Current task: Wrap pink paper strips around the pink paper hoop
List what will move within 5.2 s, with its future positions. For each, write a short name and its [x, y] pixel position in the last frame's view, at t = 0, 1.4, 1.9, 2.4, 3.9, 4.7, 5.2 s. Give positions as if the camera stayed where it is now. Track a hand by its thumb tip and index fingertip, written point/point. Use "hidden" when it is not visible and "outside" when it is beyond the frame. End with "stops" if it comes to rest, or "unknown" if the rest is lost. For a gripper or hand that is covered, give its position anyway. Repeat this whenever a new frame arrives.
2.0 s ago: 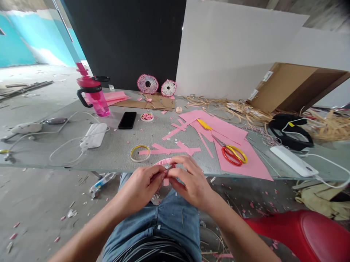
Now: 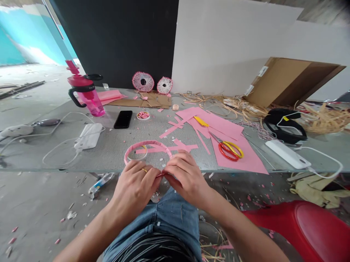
pink paper hoop: [148, 158] [151, 183] [154, 184] [155, 186] [161, 188] [167, 183] [165, 188]
left hand: [160, 173]/[157, 180] [154, 202]/[153, 209] [156, 205]/[160, 212] [154, 205]/[157, 211] [141, 183]/[141, 199] [148, 181]/[152, 181] [150, 183]/[150, 192]
right hand: [165, 173]/[160, 174] [161, 201]/[164, 203] [164, 205]/[167, 207] [165, 206]/[167, 211] [171, 171]/[166, 168] [179, 168]/[176, 172] [176, 170]/[174, 176]

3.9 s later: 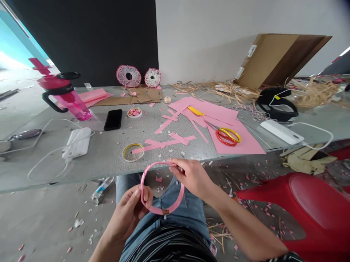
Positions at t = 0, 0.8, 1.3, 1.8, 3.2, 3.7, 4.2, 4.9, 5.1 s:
pink paper hoop: [162, 188] [168, 180] [167, 185] [164, 185] hidden hidden [130, 141] [143, 134] [143, 134]
long pink paper strip: [177, 114] [177, 114] [177, 114] [177, 114] [177, 114] [175, 113] [174, 112] [198, 137] [186, 159]
left hand: [141, 186]/[144, 201] [147, 182]/[153, 181] [150, 184]/[152, 193] [145, 181]/[150, 187] unknown
right hand: [170, 167]/[165, 165] [178, 163]/[176, 168] [175, 166]/[174, 172] [178, 163]/[172, 172] [190, 119]/[185, 119] unknown

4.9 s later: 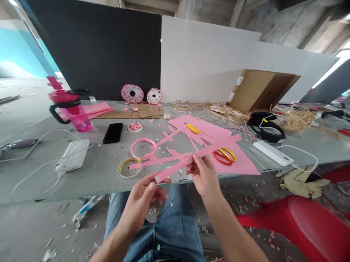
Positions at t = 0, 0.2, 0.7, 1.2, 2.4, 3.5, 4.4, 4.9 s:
long pink paper strip: [198, 156] [184, 178] [158, 223] [154, 209] [161, 212] hidden [184, 138] [184, 138]
left hand: [157, 179]/[165, 176] [158, 184]/[160, 193] [154, 221]/[154, 236] [155, 205]/[157, 212] [155, 211]/[158, 223] [148, 226]/[152, 231] [146, 233]/[150, 235] [145, 232]/[149, 236]
right hand: [193, 154]/[192, 158] [191, 173]/[187, 179] [168, 240]/[162, 228] [157, 200]/[161, 207] [160, 210]/[161, 215] unknown

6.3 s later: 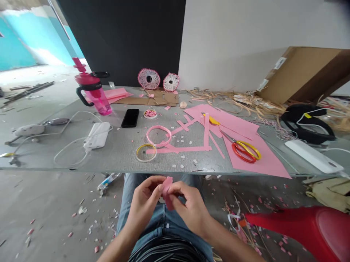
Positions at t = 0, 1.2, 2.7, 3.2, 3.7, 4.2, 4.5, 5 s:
short pink paper strip: [167, 192] [120, 179] [159, 188] [162, 192] [162, 196] [167, 205] [168, 204] [170, 205]
yellow and white tape roll: [146, 152] [155, 168] [174, 188] [174, 192] [182, 198] stops
left hand: [163, 184]/[164, 177] [123, 172]/[127, 170] [160, 191]/[165, 189] [163, 195]/[165, 200] [162, 195]/[162, 189] [164, 192]/[167, 191] stops
right hand: [170, 193]/[167, 196] [164, 164]/[162, 166] [173, 197]/[173, 204] [176, 197]/[170, 191] [179, 192]/[178, 198] [175, 190]/[173, 195] stops

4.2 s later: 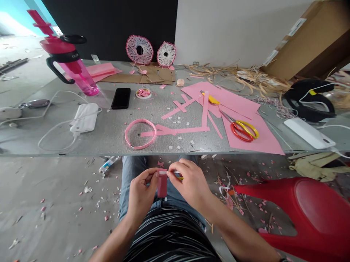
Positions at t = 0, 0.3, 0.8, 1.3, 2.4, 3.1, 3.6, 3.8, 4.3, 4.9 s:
short pink paper strip: [162, 184] [163, 184] [165, 184] [169, 186] [171, 147] [166, 139] [172, 129] stops
yellow and white tape roll: [178, 176] [178, 175] [177, 175] [177, 175] [185, 136] [182, 134] stops
red and yellow scissors: [240, 127] [240, 127] [240, 127] [240, 127] [240, 127] [237, 125] [248, 120] [230, 133] [211, 129] [204, 127]
left hand: [159, 172]/[163, 171] [160, 173]/[164, 172] [160, 173]/[165, 171] [162, 174]/[165, 173] [171, 138]/[169, 141] [170, 130]/[169, 133] [171, 128]/[174, 130] [172, 129]/[175, 130] [171, 126]/[173, 126] [169, 126]/[173, 127]
right hand: [170, 170]/[169, 174] [170, 170]/[168, 174] [170, 168]/[169, 173] [168, 169]/[169, 173] [182, 142]/[176, 137] [241, 127]/[239, 126] [247, 127]/[245, 114] [231, 144]/[226, 129] [212, 139]/[210, 126] [202, 138]/[204, 122]

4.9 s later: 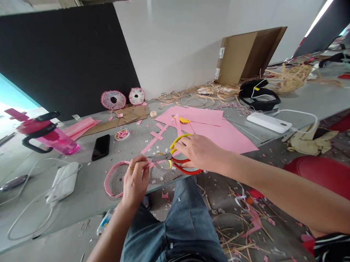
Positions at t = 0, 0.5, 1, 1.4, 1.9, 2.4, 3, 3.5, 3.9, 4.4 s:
short pink paper strip: [150, 165] [150, 166] [134, 169] [123, 184] [144, 200] [155, 219] [151, 207] [154, 210] [152, 217] [150, 214]
red and yellow scissors: [174, 156] [174, 158] [174, 157] [202, 141] [204, 144] stops
left hand: [146, 166]/[150, 164] [145, 165]/[150, 165] [139, 161]/[140, 163] [123, 169]/[126, 172] [145, 185]/[147, 190] [156, 209]/[159, 210] [153, 211]/[157, 210] [155, 214]/[159, 214] [150, 210]/[153, 211] [137, 213]/[144, 208]
right hand: [180, 166]/[176, 150] [181, 165]/[177, 152] [177, 160]/[177, 151] [201, 142]/[199, 137] [166, 171]/[164, 172] [156, 203]/[156, 207] [153, 207]/[149, 208] [155, 205]/[152, 211] [172, 189]/[171, 195] [149, 215]/[150, 218]

